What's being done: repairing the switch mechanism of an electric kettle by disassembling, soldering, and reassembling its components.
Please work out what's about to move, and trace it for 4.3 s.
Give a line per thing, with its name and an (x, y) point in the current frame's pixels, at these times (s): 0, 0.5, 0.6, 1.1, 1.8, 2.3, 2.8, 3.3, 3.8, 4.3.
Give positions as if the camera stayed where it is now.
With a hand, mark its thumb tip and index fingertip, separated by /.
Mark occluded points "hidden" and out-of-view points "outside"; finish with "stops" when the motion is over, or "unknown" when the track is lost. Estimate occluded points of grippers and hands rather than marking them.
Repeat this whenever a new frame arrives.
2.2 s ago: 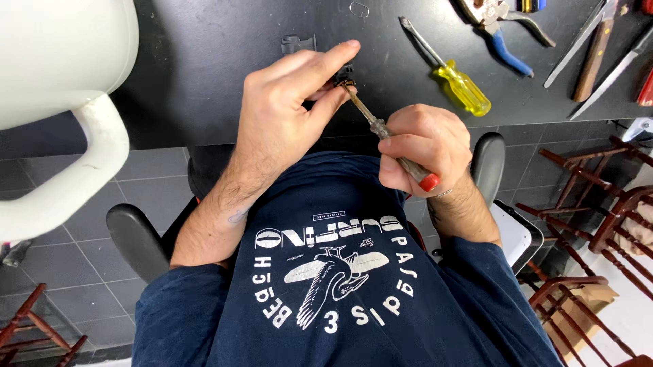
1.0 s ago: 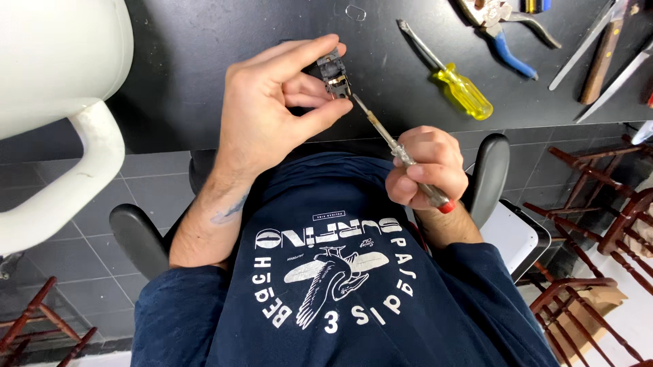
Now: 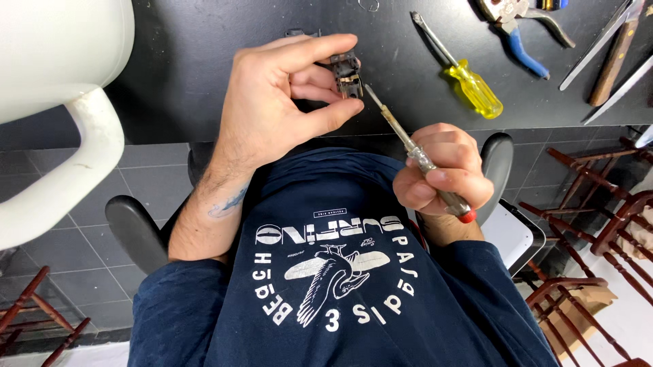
clear tester screwdriver with red cap: (418, 155) (395, 152) (393, 152) (395, 148) (392, 146) (395, 151) (408, 162) (405, 161) (405, 161) (409, 156)
left hand: (361, 107)/(354, 41) (355, 97)/(364, 49) (355, 94)/(363, 51) (355, 90)/(360, 53) (349, 87)/(362, 53) (353, 93)/(360, 51) (358, 106)/(354, 47) (361, 103)/(353, 47) (359, 101)/(354, 49) (346, 83)/(358, 40)
right hand: (428, 186)/(438, 178) (394, 175)/(397, 165) (393, 174)/(395, 164) (393, 167)/(397, 160) (393, 163)/(399, 156) (395, 169)/(404, 163) (416, 191)/(420, 182) (409, 187)/(416, 178) (409, 185)/(414, 176) (415, 182)/(421, 173)

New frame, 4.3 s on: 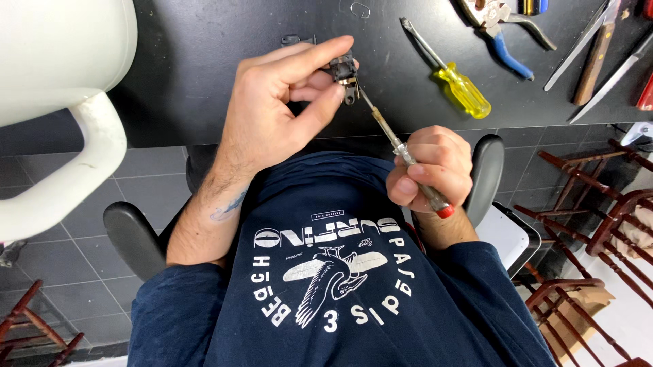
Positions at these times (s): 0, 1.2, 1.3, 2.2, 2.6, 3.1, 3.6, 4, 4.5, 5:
black kettle switch mechanism: (345, 75) (348, 83) (347, 83) (344, 77) (345, 76) (345, 76) (347, 74) (351, 68) (352, 88) (350, 95)
clear tester screwdriver with red cap: (403, 154) (409, 84) (406, 82) (403, 63) (404, 52) (401, 40) (406, 68) (455, 98) (416, 82) (417, 80)
left hand: (341, 85)/(351, 44) (329, 92)/(357, 65) (330, 94)/(353, 66) (329, 88)/(349, 63) (328, 88)/(349, 64) (328, 88)/(348, 62) (335, 86)/(350, 46) (345, 85)/(342, 37) (357, 99)/(352, 67) (361, 118)/(335, 76)
right hand: (409, 179)/(415, 170) (407, 78)/(405, 73) (403, 72)/(402, 68) (403, 52)/(399, 54) (404, 41)/(396, 47) (408, 19)/(399, 46) (410, 59)/(403, 63) (464, 99)/(485, 110) (356, 108)/(392, 102) (359, 119)/(410, 100)

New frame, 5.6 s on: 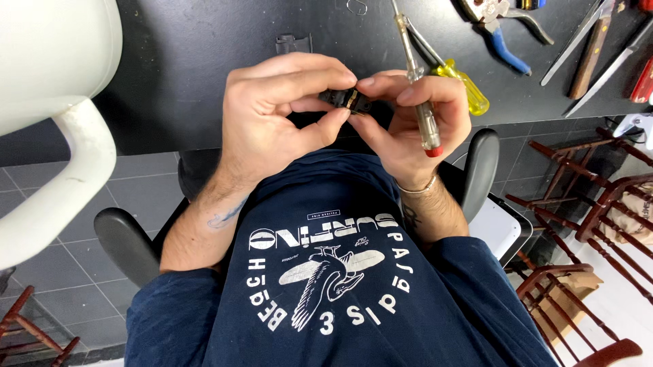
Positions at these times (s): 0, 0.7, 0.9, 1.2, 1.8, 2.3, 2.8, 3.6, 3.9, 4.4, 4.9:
black kettle switch mechanism: (349, 100) (354, 96) (353, 95) (354, 95) (333, 81) (352, 82) (358, 96) stops
clear tester screwdriver with red cap: (416, 77) (427, 78) (428, 79) (430, 79) (427, 87) (423, 81) (413, 81) (407, 76) (407, 77) (412, 71) (413, 72)
left hand: (349, 105)/(351, 81) (341, 97)/(357, 69) (342, 93)/(362, 67) (341, 93)/(364, 70) (337, 98)/(338, 63) (343, 89)/(361, 79) (344, 93)/(352, 80) (340, 92)/(352, 84) (340, 88)/(351, 82) (345, 90)/(350, 74) (347, 96)/(351, 77)
right hand: (351, 119)/(407, 99) (348, 119)/(415, 101) (346, 112)/(416, 102) (348, 107)/(416, 101) (418, 115)/(405, 110) (369, 103)/(398, 93) (359, 101)/(394, 103) (362, 93)/(405, 95) (360, 91)/(405, 92) (363, 93)/(409, 90) (364, 95)/(409, 91)

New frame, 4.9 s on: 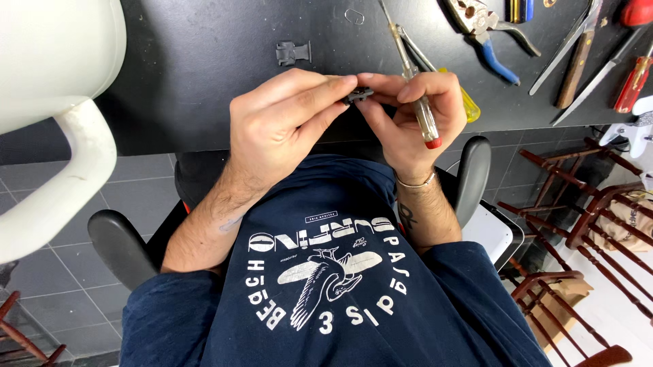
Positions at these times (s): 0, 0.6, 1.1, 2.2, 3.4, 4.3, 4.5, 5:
black kettle switch mechanism: (358, 95) (355, 79) (358, 98) (339, 65) (273, 177) outside outside outside
clear tester screwdriver with red cap: (410, 75) (410, 73) (414, 80) outside outside stops
left hand: (345, 98)/(351, 79) (345, 95)/(342, 66) (345, 93)/(355, 82) (342, 94)/(328, 44) (281, 197)/(240, 157) outside outside outside
right hand: (362, 98)/(406, 95) (358, 101)/(404, 88) (360, 105)/(409, 102) (589, 29)/(610, 22) (360, 120)/(359, 124) (7, 274)/outside outside outside

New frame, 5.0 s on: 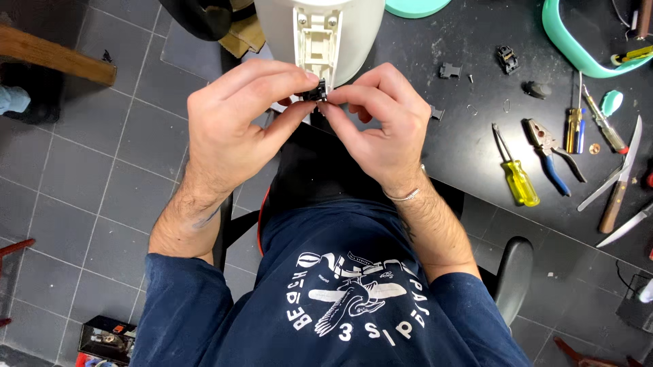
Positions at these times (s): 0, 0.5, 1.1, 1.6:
black kettle switch mechanism: (314, 92) (323, 91) (331, 103) (337, 100)
left hand: (312, 92)/(310, 82) (314, 97)/(320, 85) (309, 108)/(304, 97) (307, 100)/(302, 100)
right hand: (325, 94)/(330, 95) (328, 94)/(330, 64) (328, 103)/(328, 94) (333, 104)/(339, 88)

